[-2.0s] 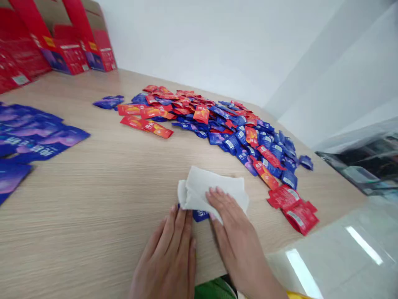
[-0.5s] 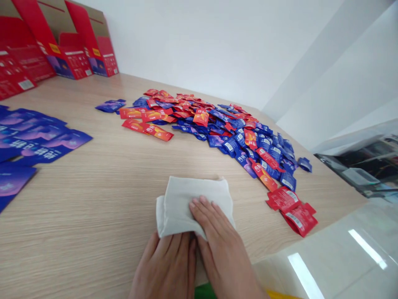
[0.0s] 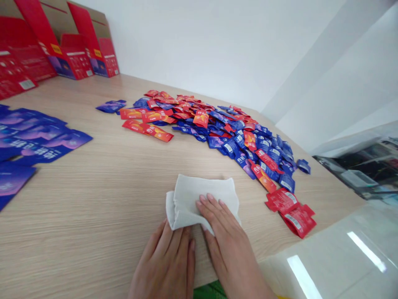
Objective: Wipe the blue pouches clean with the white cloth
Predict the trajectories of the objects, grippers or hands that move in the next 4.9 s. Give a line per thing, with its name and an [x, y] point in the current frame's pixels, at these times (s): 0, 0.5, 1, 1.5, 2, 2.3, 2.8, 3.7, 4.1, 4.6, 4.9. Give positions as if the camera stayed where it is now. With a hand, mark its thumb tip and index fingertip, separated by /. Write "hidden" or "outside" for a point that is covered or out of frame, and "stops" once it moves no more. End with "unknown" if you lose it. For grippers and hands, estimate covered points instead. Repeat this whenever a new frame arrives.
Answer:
white cloth: [202, 202] [237, 192] [237, 193] [239, 194] [237, 195] [237, 195] [235, 195] [210, 192] [227, 190] [222, 192] [230, 192]
blue pouch: hidden [208, 203] [170, 201] [130, 178] [82, 165] [126, 194] [183, 196] [200, 209] [207, 204] [203, 207] [208, 201]
left hand: [182, 253]/[193, 226] [197, 226]/[208, 200] [188, 217]/[195, 197] [125, 209]/[155, 189] [87, 186]/[89, 162] [71, 187]/[73, 155] [165, 214]/[190, 196] [193, 235]/[196, 207] [191, 234]/[195, 206] [190, 237]/[195, 209] [194, 237]/[197, 209]
right hand: [210, 227]/[196, 204] [235, 206]/[234, 193] [234, 207]/[233, 194] [234, 211]/[233, 194] [232, 210]/[229, 195] [232, 212]/[229, 196] [232, 210]/[230, 194] [210, 217]/[202, 194] [226, 208]/[222, 191] [216, 214]/[209, 193] [222, 210]/[217, 189]

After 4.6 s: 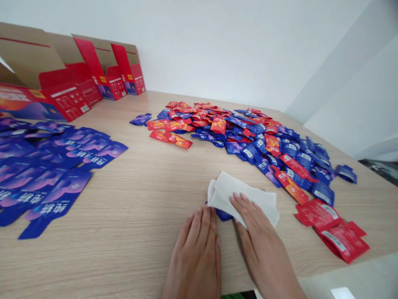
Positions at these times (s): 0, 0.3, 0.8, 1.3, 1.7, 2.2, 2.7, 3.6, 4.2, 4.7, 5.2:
white cloth: [243, 199] [252, 200] [265, 196] [264, 195] [245, 197] [240, 197] [234, 197] [223, 201] [192, 202] [180, 200] [186, 197]
blue pouch: [224, 213] [229, 208] [234, 207] [234, 207] [225, 211] [225, 213] [225, 215] hidden hidden hidden hidden
left hand: [212, 242]/[216, 214] [216, 243]/[218, 215] [215, 241]/[218, 214] [216, 241]/[218, 211] [215, 241]/[218, 214] [214, 241]/[217, 216] [213, 245]/[218, 221] [212, 245]/[216, 225] [161, 255]/[172, 223] stops
right hand: [238, 222]/[229, 199] [244, 218]/[238, 195] [258, 213]/[254, 195] [258, 211]/[253, 194] [243, 216]/[235, 196] [239, 218]/[229, 197] [235, 218]/[226, 198] [230, 226]/[217, 202] [196, 228]/[181, 204] [186, 226]/[167, 200] [189, 222]/[176, 196]

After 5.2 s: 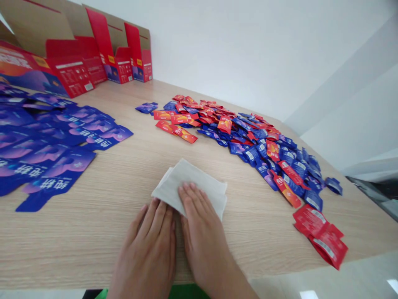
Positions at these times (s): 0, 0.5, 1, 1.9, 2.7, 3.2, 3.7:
white cloth: [190, 189] [195, 187] [193, 191] [234, 193] [189, 197] [245, 196] [246, 197]
blue pouch: hidden [179, 202] [184, 201] [193, 197] [196, 196] [197, 195] [172, 166]
left hand: [165, 240]/[174, 211] [167, 238]/[175, 207] [168, 238]/[174, 214] [168, 235]/[175, 203] [168, 236]/[176, 212] [185, 213]/[187, 187] [160, 171]/[160, 175]
right hand: [192, 213]/[181, 187] [192, 208]/[185, 184] [183, 214]/[176, 191] [217, 203]/[216, 186] [184, 218]/[172, 197] [232, 206]/[230, 190] [231, 208]/[229, 191]

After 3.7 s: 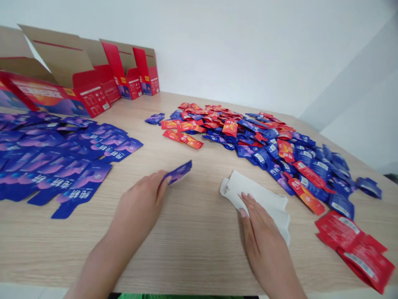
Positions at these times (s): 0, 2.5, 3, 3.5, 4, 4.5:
blue pouch: [178, 174] hidden hidden [109, 162] stops
blue pouch: [342, 207] [343, 201] [347, 191] [316, 210] [218, 227] [213, 230]
right hand: [240, 215]/[238, 197] [325, 193]/[343, 205] [342, 197]/[345, 196] [312, 209]/[303, 202] [233, 222]/[222, 216] [241, 220]/[241, 196]

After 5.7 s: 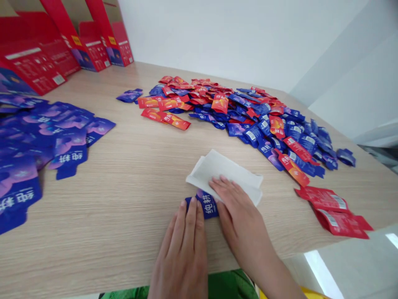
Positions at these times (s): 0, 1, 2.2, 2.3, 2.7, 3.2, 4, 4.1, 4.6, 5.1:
white cloth: [225, 179] [224, 176] [246, 181] [219, 183] [251, 179] [240, 177] [213, 181] [204, 187] [233, 175] [248, 176]
blue pouch: [207, 205] [210, 201] [215, 196] [207, 202] [214, 196] [212, 197] [208, 204] [209, 203] [211, 197] [215, 194]
left hand: [197, 241]/[201, 208] [204, 239]/[203, 205] [204, 240]/[199, 206] [201, 243]/[200, 210] [204, 235]/[198, 203] [204, 238]/[200, 206] [202, 238]/[200, 209] stops
right hand: [221, 200]/[209, 184] [229, 201]/[219, 183] [242, 199]/[232, 181] [224, 209]/[211, 189] [250, 196]/[243, 182] [243, 198]/[236, 184] [223, 204]/[211, 190] [216, 207]/[201, 194] [226, 193]/[218, 178] [242, 193]/[230, 177]

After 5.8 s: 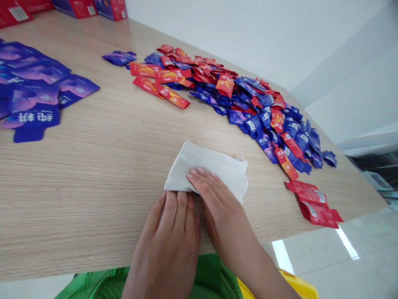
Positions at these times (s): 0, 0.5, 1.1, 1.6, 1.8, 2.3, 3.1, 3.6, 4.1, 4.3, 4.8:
white cloth: [208, 173] [207, 175] [219, 170] [222, 169] [247, 166] [247, 165] [257, 162] [246, 164] [226, 167] [248, 167] [247, 164]
blue pouch: hidden hidden [199, 190] [202, 188] [207, 178] [207, 176] [211, 174] [213, 176] [202, 182] [210, 173] [208, 172]
left hand: [189, 225]/[192, 196] [189, 225]/[191, 199] [189, 226]/[191, 195] [190, 223]/[191, 193] [192, 222]/[192, 190] [187, 215]/[192, 185] [188, 172]/[198, 172] [188, 197]/[205, 177] [192, 205]/[198, 184] stops
right hand: [211, 198]/[188, 176] [215, 200]/[193, 179] [222, 194]/[204, 175] [225, 193]/[206, 173] [238, 186]/[228, 166] [241, 182]/[231, 164] [260, 174]/[251, 158] [246, 179]/[236, 160] [223, 188]/[207, 164] [237, 182]/[231, 160] [235, 181]/[227, 158]

